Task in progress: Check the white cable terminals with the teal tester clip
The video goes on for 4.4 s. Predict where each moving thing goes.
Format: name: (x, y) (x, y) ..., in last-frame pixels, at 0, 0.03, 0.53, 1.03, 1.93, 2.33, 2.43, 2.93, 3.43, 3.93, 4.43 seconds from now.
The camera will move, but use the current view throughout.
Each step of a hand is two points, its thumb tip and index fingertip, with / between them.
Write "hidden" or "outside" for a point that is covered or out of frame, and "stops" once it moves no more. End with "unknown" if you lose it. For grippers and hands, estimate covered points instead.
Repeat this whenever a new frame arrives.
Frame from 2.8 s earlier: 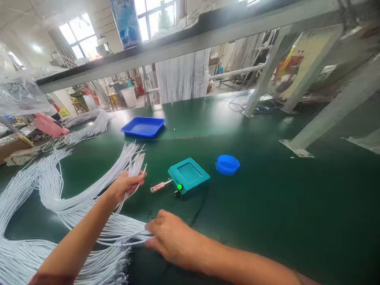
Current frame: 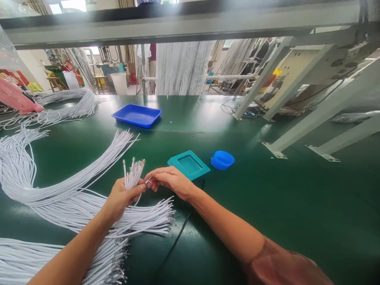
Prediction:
bundle of white cables: (132, 180) (131, 179) (132, 181) (130, 180) (133, 178) (137, 178) (137, 177) (140, 177) (138, 178) (137, 182) (135, 181)
left hand: (146, 185)/(145, 187) (146, 185)/(145, 187) (145, 184)/(142, 184) (144, 184)/(141, 183) (147, 186)/(148, 175) (150, 185)/(149, 179) (150, 185)/(148, 178) (151, 185)/(150, 185) (149, 186)/(148, 180) (150, 189)/(152, 187) (149, 187)/(148, 181)
right hand: (154, 177)/(146, 182) (154, 176)/(146, 182) (150, 176)/(149, 175) (152, 173)/(147, 171) (150, 180)/(149, 182) (162, 179)/(160, 180) (161, 179)/(161, 181) (161, 178)/(160, 180) (168, 163)/(168, 149) (153, 177)/(152, 176) (150, 181)/(153, 181)

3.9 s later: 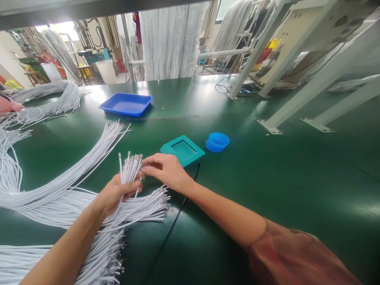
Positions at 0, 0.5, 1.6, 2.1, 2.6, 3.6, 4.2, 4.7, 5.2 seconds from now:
left hand: (142, 180)/(144, 178) (140, 178)/(140, 172) (146, 186)/(145, 184) (140, 179)/(139, 182) (137, 175)/(139, 179) (142, 175)/(142, 168) (143, 176)/(143, 175) stops
right hand: (144, 168)/(143, 167) (140, 172)/(143, 172) (152, 180)/(154, 185) (146, 182)/(136, 173) (138, 170)/(139, 174) (152, 169)/(149, 166) (152, 166)/(155, 169) (159, 153)/(158, 138) (156, 153)/(153, 150)

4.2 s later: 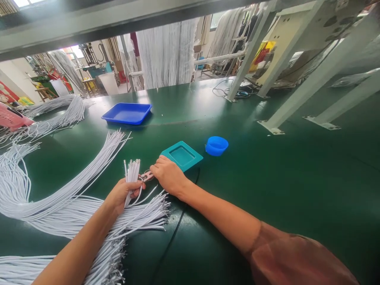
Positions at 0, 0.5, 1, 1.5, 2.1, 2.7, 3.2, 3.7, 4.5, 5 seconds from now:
bundle of white cables: (131, 176) (131, 175) (128, 178) (122, 177) (124, 181) (126, 182) (126, 182) (127, 180) (130, 179) (132, 179)
left hand: (143, 183)/(144, 182) (142, 183)/(142, 179) (138, 183)/(142, 181) (137, 180)/(140, 175) (138, 183)/(139, 183) (138, 186)/(139, 185) (139, 184)/(140, 185) (140, 183)/(143, 173) (142, 185)/(143, 179) (145, 186)/(144, 191)
right hand: (152, 173)/(155, 176) (158, 160)/(157, 146) (155, 160)/(152, 158) (143, 175)/(144, 175) (139, 182)/(138, 171) (138, 180)/(139, 180) (142, 181)/(145, 187) (145, 176)/(145, 179) (153, 176)/(155, 179) (154, 174)/(157, 177)

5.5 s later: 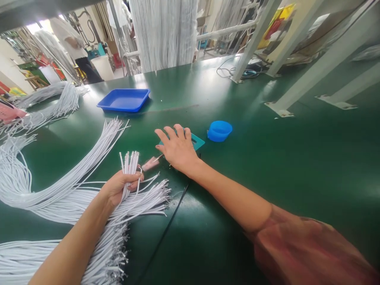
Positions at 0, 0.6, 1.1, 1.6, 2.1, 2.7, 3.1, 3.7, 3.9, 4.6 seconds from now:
bundle of white cables: (129, 168) (124, 169) (125, 172) (122, 171) (119, 171) (122, 173) stops
left hand: (142, 176)/(142, 170) (137, 173)/(142, 174) (139, 174)/(139, 169) (140, 175)/(138, 173) (136, 173)/(137, 173) (139, 177)/(139, 177) (137, 175)/(137, 176) (136, 173)/(139, 174) (135, 174)/(138, 162) (138, 177)/(140, 175)
right hand: (159, 145)/(157, 131) (148, 154)/(144, 156) (138, 168)/(142, 167) (138, 168)/(140, 167) (138, 172)/(135, 160) (139, 162)/(134, 167) (135, 170)/(137, 170) (141, 174)/(141, 175) (139, 172)/(139, 174) (137, 171)/(139, 174)

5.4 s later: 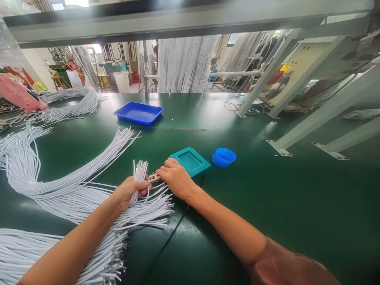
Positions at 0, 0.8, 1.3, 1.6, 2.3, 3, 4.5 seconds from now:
left hand: (151, 183)/(149, 178) (147, 181)/(148, 174) (150, 183)/(154, 186) (147, 178)/(148, 175) (146, 179)/(146, 180) (146, 183)/(147, 184) (151, 183)/(150, 184)
right hand: (157, 175)/(161, 178) (169, 159)/(169, 147) (154, 171)/(152, 171) (153, 172)/(152, 173) (151, 181)/(148, 163) (148, 178)/(148, 178) (161, 177)/(158, 177)

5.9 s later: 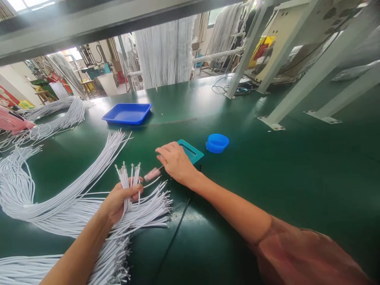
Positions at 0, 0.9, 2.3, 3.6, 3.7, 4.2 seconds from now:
left hand: (141, 185)/(143, 181) (144, 183)/(143, 182) (137, 185)/(140, 188) (142, 183)/(142, 177) (143, 183)/(142, 179) (146, 184)/(144, 184)
right hand: (157, 158)/(155, 154) (142, 177)/(145, 177) (139, 179)/(138, 182) (156, 175)/(155, 175) stops

